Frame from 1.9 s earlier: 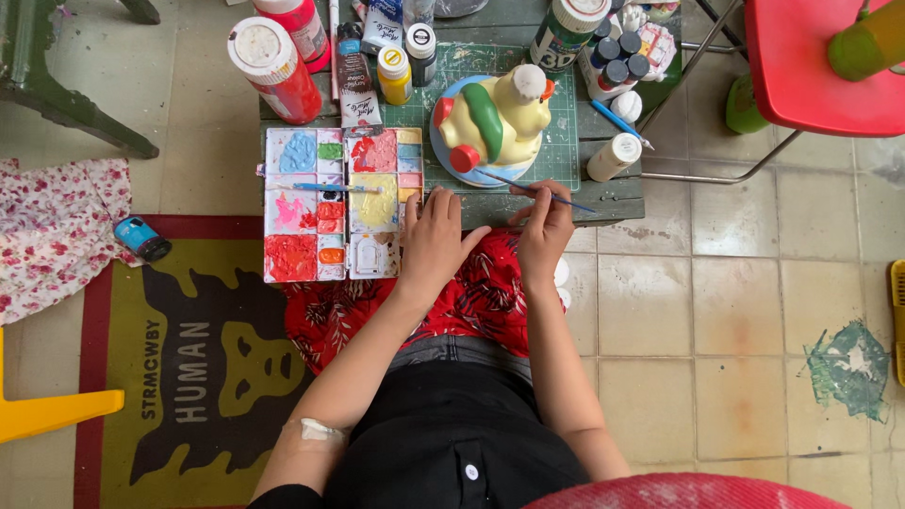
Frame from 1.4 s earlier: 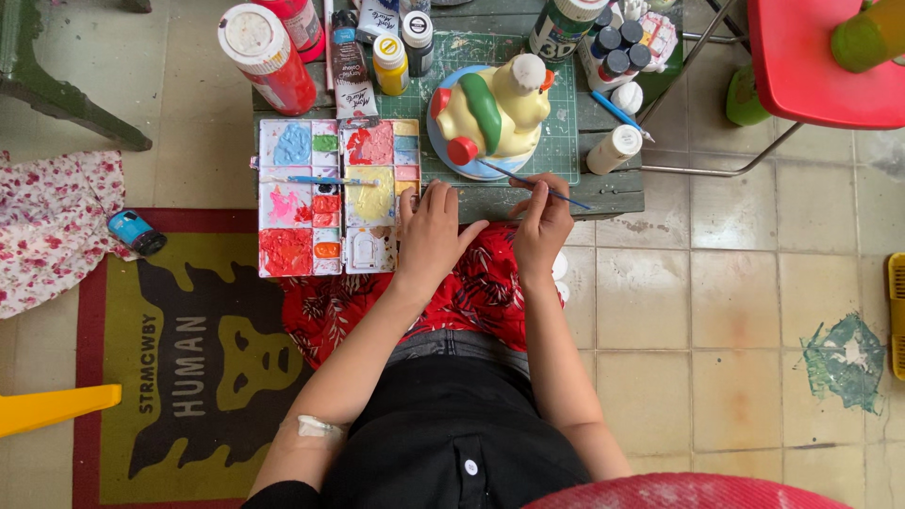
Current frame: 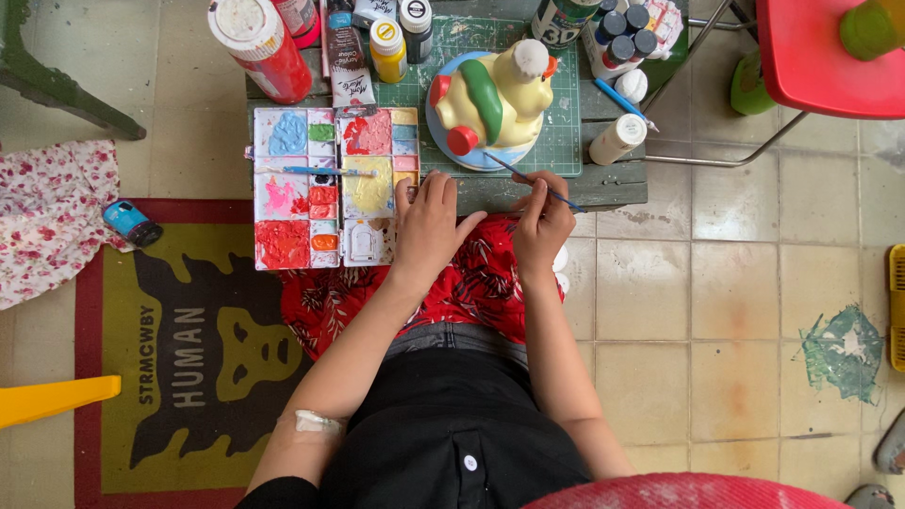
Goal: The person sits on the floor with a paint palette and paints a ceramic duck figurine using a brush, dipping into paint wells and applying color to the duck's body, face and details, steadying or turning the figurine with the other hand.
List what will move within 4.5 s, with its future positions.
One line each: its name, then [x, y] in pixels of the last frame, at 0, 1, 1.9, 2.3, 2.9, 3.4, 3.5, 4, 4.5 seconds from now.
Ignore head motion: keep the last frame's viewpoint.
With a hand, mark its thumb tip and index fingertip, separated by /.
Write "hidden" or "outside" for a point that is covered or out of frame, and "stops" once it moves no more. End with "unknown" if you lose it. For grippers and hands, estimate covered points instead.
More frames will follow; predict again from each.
thin dark blue paintbrush: [533, 182] [538, 186] [586, 195] [456, 242] [227, 219] [210, 213] [216, 203] [241, 174] [242, 165]
left hand: [483, 215]/[448, 182] [482, 218]/[448, 184] [479, 216]/[451, 180] [441, 217]/[458, 211] [226, 218]/[252, 222] [216, 221]/[228, 216] [216, 213]/[217, 204] [241, 189]/[235, 170] [244, 186]/[238, 163]
right hand: [540, 181]/[533, 176] [543, 183]/[536, 180] [592, 195]/[583, 189] [444, 231]/[442, 222] outside outside outside [319, 137]/[239, 118] [312, 134]/[250, 114]

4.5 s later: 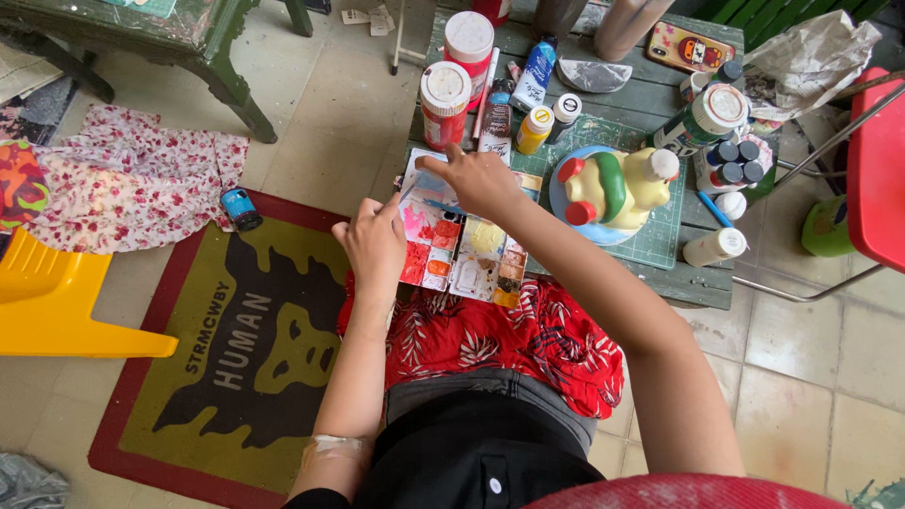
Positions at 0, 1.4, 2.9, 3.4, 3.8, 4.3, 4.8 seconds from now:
thin dark blue paintbrush: [400, 199] [400, 196] [420, 205] [474, 176] [474, 178] [473, 172] [469, 179]
clear plastic spray bottle: hidden [585, 93] [617, 96] stops
left hand: [397, 216]/[398, 197] [394, 214]/[395, 202] [418, 206]/[415, 200] [386, 212]/[367, 196] [394, 220]/[385, 210] [403, 224]/[391, 209] [407, 228]/[396, 213]
right hand: [460, 187]/[420, 162] [574, 69]/[615, 26] [423, 212]/[416, 192] [468, 169]/[468, 171] [466, 173]/[467, 172] [462, 168]/[463, 169] [461, 173]/[459, 175]

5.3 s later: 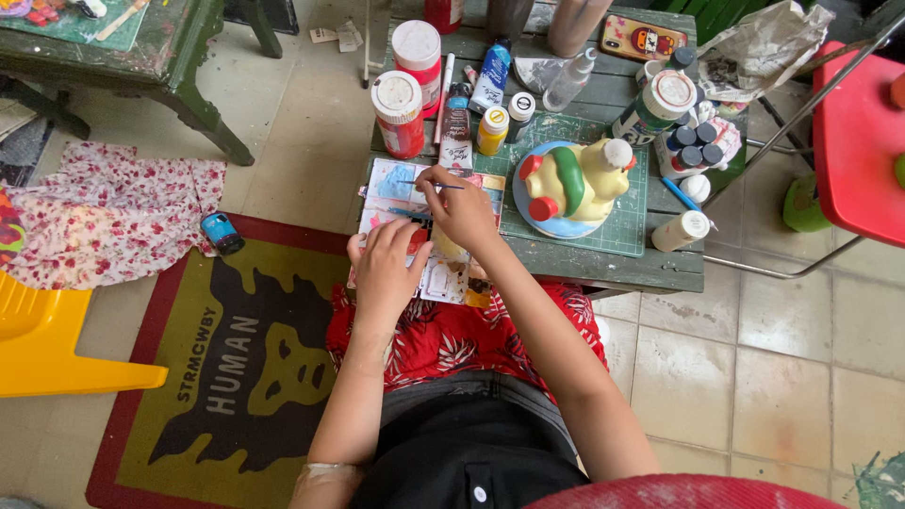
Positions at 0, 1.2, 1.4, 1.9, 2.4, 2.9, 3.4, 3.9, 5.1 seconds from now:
thin dark blue paintbrush: [433, 184] [616, 267] [627, 271] [618, 270] [618, 261] [621, 263] [599, 255] [605, 260] [619, 258]
left hand: [430, 244]/[415, 225] [541, 284]/[515, 246] stops
right hand: [426, 185]/[424, 180] [609, 260]/[603, 256] [626, 264]/[618, 260] [611, 263]/[605, 256] [610, 253]/[605, 250] [611, 253]/[605, 250] [590, 248]/[584, 244] [599, 252]/[593, 248] [611, 249]/[607, 245]

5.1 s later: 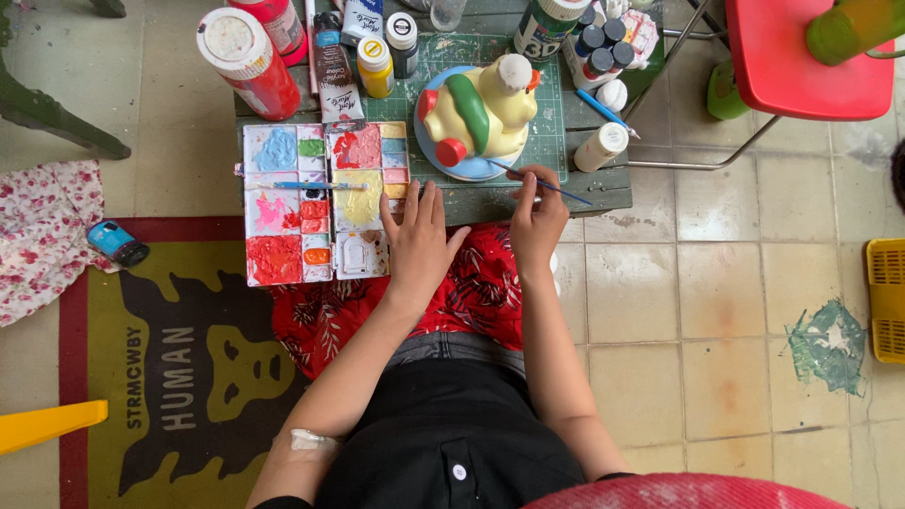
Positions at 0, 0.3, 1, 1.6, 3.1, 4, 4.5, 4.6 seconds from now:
thin dark blue paintbrush: [539, 182] [554, 186] [557, 193] [561, 193] [512, 200] [315, 147] [471, 179] [543, 209]
left hand: [468, 229]/[433, 190] [468, 230]/[433, 191] [469, 231]/[435, 192] [468, 229]/[434, 191] [437, 215]/[415, 177] [274, 217]/[250, 194] [371, 236]/[376, 210] [426, 243]/[430, 214]
right hand: [529, 174]/[524, 171] [547, 177]/[541, 175] [548, 185]/[544, 179] [552, 186]/[545, 179] [504, 194]/[507, 186] [308, 146]/[308, 142] [471, 181]/[472, 180] [546, 206]/[544, 207]

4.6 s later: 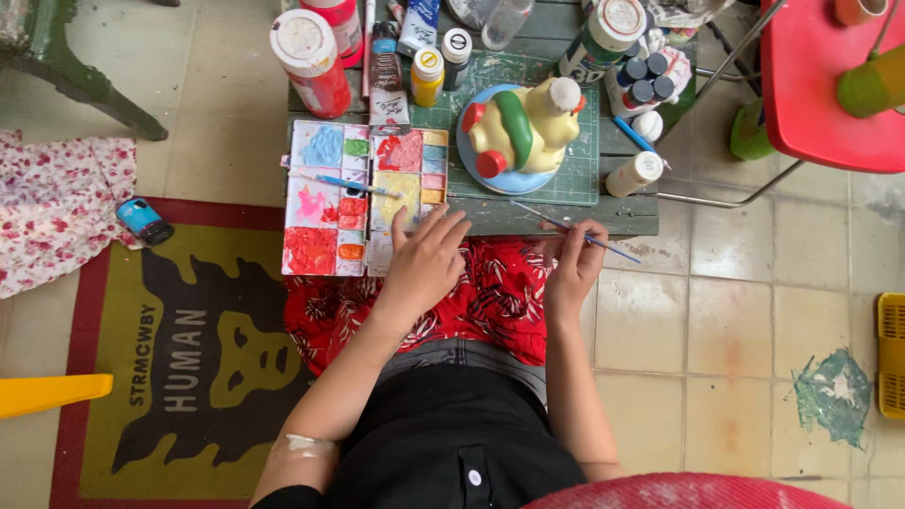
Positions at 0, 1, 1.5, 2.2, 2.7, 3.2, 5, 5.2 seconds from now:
thin dark blue paintbrush: [574, 230] [578, 225] [593, 219] [598, 211] [595, 214] [599, 213] [603, 218] [580, 218]
left hand: [457, 252]/[463, 225] [482, 236]/[482, 210] stops
right hand: [578, 228]/[574, 229] [574, 222]/[570, 218] [589, 216]/[584, 212] [598, 205]/[590, 201] [591, 209]/[586, 202] [598, 208]/[590, 203] [597, 211]/[591, 205] [579, 211]/[572, 206]

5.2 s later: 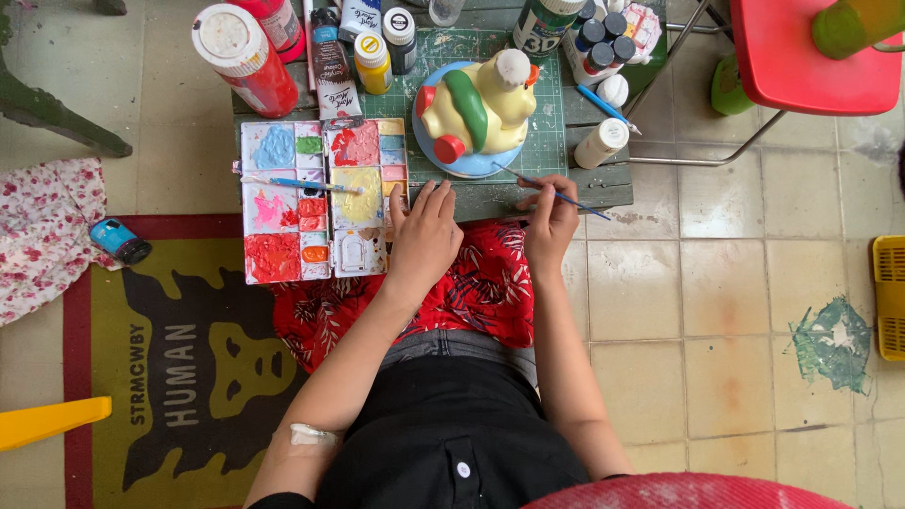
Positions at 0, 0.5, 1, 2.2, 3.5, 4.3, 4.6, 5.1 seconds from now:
thin dark blue paintbrush: [552, 191] [528, 185] [536, 184] [524, 186] [527, 182] [531, 186] [537, 187] [521, 204]
right hand: [549, 185]/[543, 180] [524, 180]/[517, 177] [530, 178]/[523, 175] [518, 182]/[511, 177] [522, 178]/[516, 175] [524, 179]/[520, 174] [530, 180]/[528, 175] [512, 196]/[506, 191]

